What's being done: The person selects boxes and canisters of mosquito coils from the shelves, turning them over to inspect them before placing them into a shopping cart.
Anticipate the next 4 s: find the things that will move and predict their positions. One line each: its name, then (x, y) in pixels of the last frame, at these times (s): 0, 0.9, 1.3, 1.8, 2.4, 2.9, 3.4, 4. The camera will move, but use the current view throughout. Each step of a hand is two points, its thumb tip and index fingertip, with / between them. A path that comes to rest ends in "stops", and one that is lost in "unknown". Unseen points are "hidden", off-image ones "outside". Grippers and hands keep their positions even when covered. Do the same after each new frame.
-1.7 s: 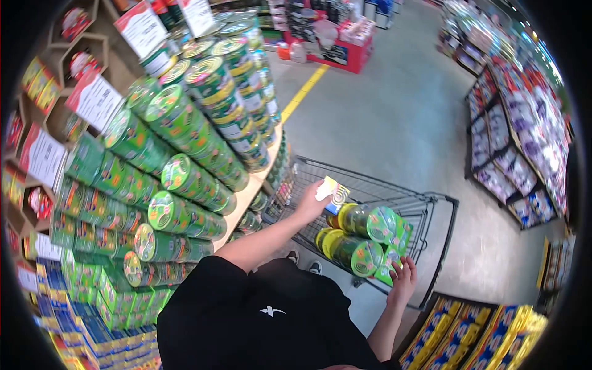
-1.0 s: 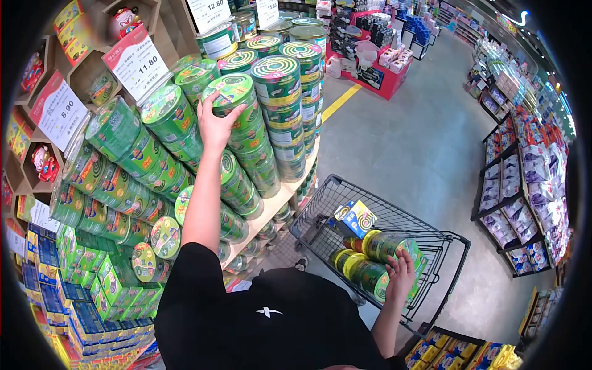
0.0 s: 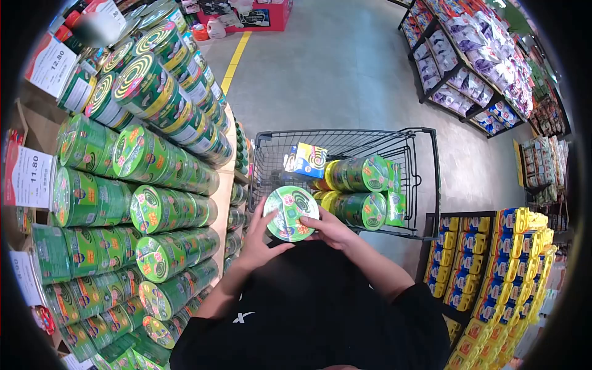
light green mosquito coil canister: (290, 214) (294, 197) stops
left hand: (289, 244)/(274, 206) (289, 191)/(281, 184) (291, 195)/(279, 184) (291, 196)/(284, 188) (291, 189)/(282, 182) (156, 117)/(117, 116) (147, 149)/(110, 148) (150, 156)/(120, 158)
right hand: (302, 219)/(301, 206) (330, 248)/(333, 242) (328, 254)/(328, 250) (329, 262)/(330, 258) (330, 248)/(328, 240) (312, 228)/(309, 219) (328, 222)/(324, 214) (327, 223)/(325, 215)

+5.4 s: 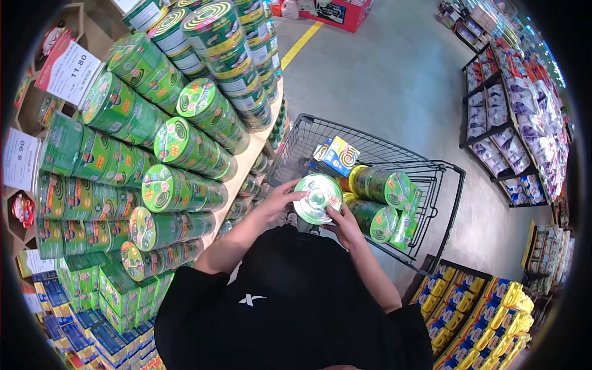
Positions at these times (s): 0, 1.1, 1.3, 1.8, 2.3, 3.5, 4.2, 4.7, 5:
light green mosquito coil canister: (317, 199) (316, 187) (317, 188) (316, 189) (314, 183) (314, 183) (314, 183) hidden hidden
dark green canister with spiral lid: (213, 28) (213, 28) (213, 28) (213, 28) (213, 28) (222, 39) (329, 205) (327, 198) (320, 180)
left hand: (305, 193)/(307, 183) (312, 183)/(307, 172) (311, 183)/(307, 174) (310, 185)/(308, 179) (313, 152)/(308, 136) (239, 62)/(202, 42) (314, 225)/(308, 182) (314, 189)/(314, 180) (311, 172)/(307, 164)
right hand: (330, 207)/(330, 197) (356, 266)/(355, 263) (355, 266)/(354, 264) (358, 261)/(357, 258) (348, 236)/(348, 229) (348, 211)/(347, 201) (338, 210)/(333, 202) (342, 218)/(346, 210) (355, 229)/(351, 222)

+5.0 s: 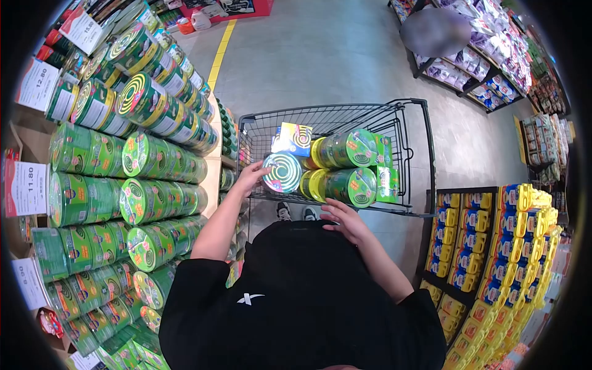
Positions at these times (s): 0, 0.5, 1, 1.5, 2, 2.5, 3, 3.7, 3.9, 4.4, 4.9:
dark green canister with spiral lid: (281, 173) (293, 179) stops
dark green canister with spiral lid: (142, 98) (142, 98) (142, 98) (142, 98) (142, 98) (142, 98) (136, 97) (198, 125) (251, 162) (281, 203) (265, 184)
left hand: (269, 170)/(264, 163) (286, 175)/(279, 168) (279, 176)/(280, 173) (282, 178)/(278, 173) (250, 191)/(235, 180) (178, 122)/(148, 114) (149, 98)/(125, 97) (211, 158)/(183, 124) (259, 199)/(240, 158) (273, 220)/(253, 191) (249, 186)/(252, 179)
right hand: (331, 208)/(327, 201) (344, 214)/(338, 208) (343, 214)/(337, 208) (339, 211)/(336, 206) (353, 215)/(355, 214) (351, 211)/(351, 210) (345, 216)/(347, 212) (300, 195)/(301, 177) (291, 177)/(291, 160) (293, 210)/(295, 190) (300, 206)/(302, 191)

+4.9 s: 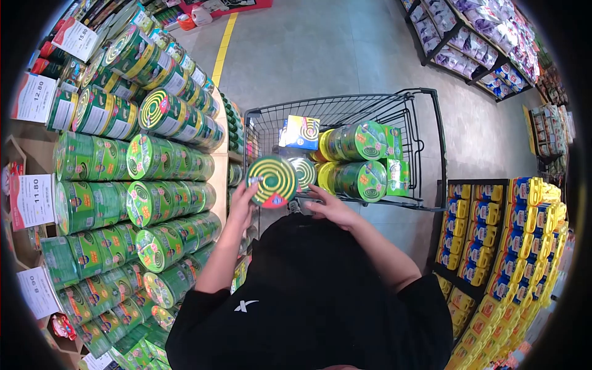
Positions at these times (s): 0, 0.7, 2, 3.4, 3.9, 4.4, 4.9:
dark green canister with spiral lid: (272, 181) (307, 169) (294, 157) (294, 157) (294, 157) (294, 157) (290, 142)
black wire shopping cart: (342, 153) (342, 153) (342, 153) (343, 149) (340, 141) (335, 132) (336, 128)
left hand: (256, 184)/(258, 177) (297, 167)/(290, 161) (252, 182)/(234, 171) (260, 196)/(253, 182) (257, 186)/(251, 168) (254, 178)/(250, 159) (282, 142)/(277, 135)
right hand: (307, 204)/(310, 188) (339, 208)/(338, 201) (357, 210)/(369, 203) (364, 196)/(359, 200) (361, 185)/(356, 189) (345, 181)/(341, 187) (301, 127)/(315, 125)

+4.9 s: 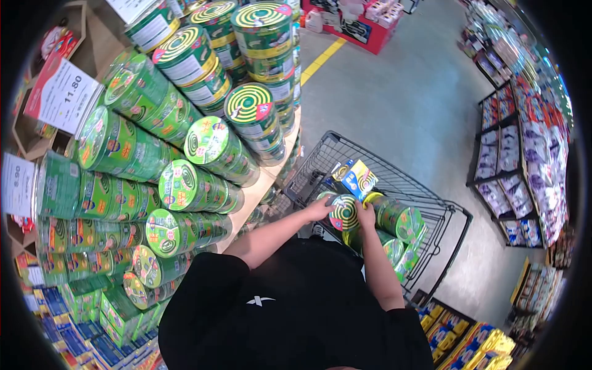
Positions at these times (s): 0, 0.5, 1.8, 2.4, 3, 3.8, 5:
dark green canister with spiral lid: hidden hidden (335, 210) (335, 210) (335, 210) (336, 209) (311, 214)
dark green canister with spiral lid: (343, 212) (344, 212) (239, 86) stops
left hand: (336, 207)/(334, 197) (342, 219)/(332, 195) (256, 105)/(212, 84) (258, 101)/(215, 84) (302, 178)/(288, 155) (332, 208)/(329, 197) (303, 211)/(302, 208)
right hand: (356, 201)/(366, 203) (360, 201)/(353, 200) (363, 181)/(359, 163) (362, 186)/(360, 173) (346, 206)/(353, 203) (343, 209)/(349, 203) (327, 212)/(328, 205)

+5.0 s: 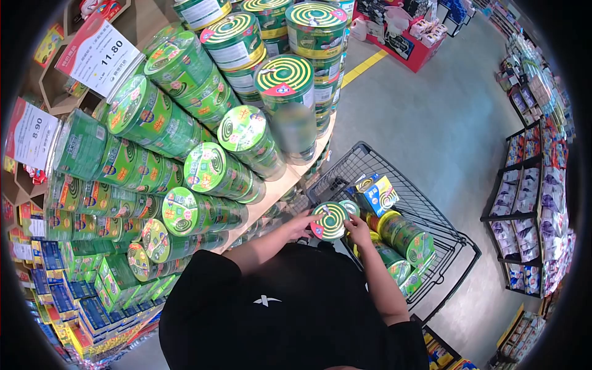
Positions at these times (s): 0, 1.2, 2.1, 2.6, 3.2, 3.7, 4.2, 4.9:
dark green canister with spiral lid: (329, 220) (303, 132) (279, 49) stops
left hand: (322, 216)/(321, 213) (304, 176)/(268, 119) (293, 68)/(255, 40) (295, 69)/(256, 40) (295, 73)/(236, 38) (292, 131)/(251, 103) (320, 201)/(320, 187) (336, 235)/(337, 220)
right hand: (345, 221)/(347, 214) (384, 193)/(382, 166) (377, 217)/(375, 204) (376, 215)/(375, 204) (373, 216)/(372, 206) (369, 221)/(370, 211) (405, 255)/(416, 252) (401, 270)/(410, 271)

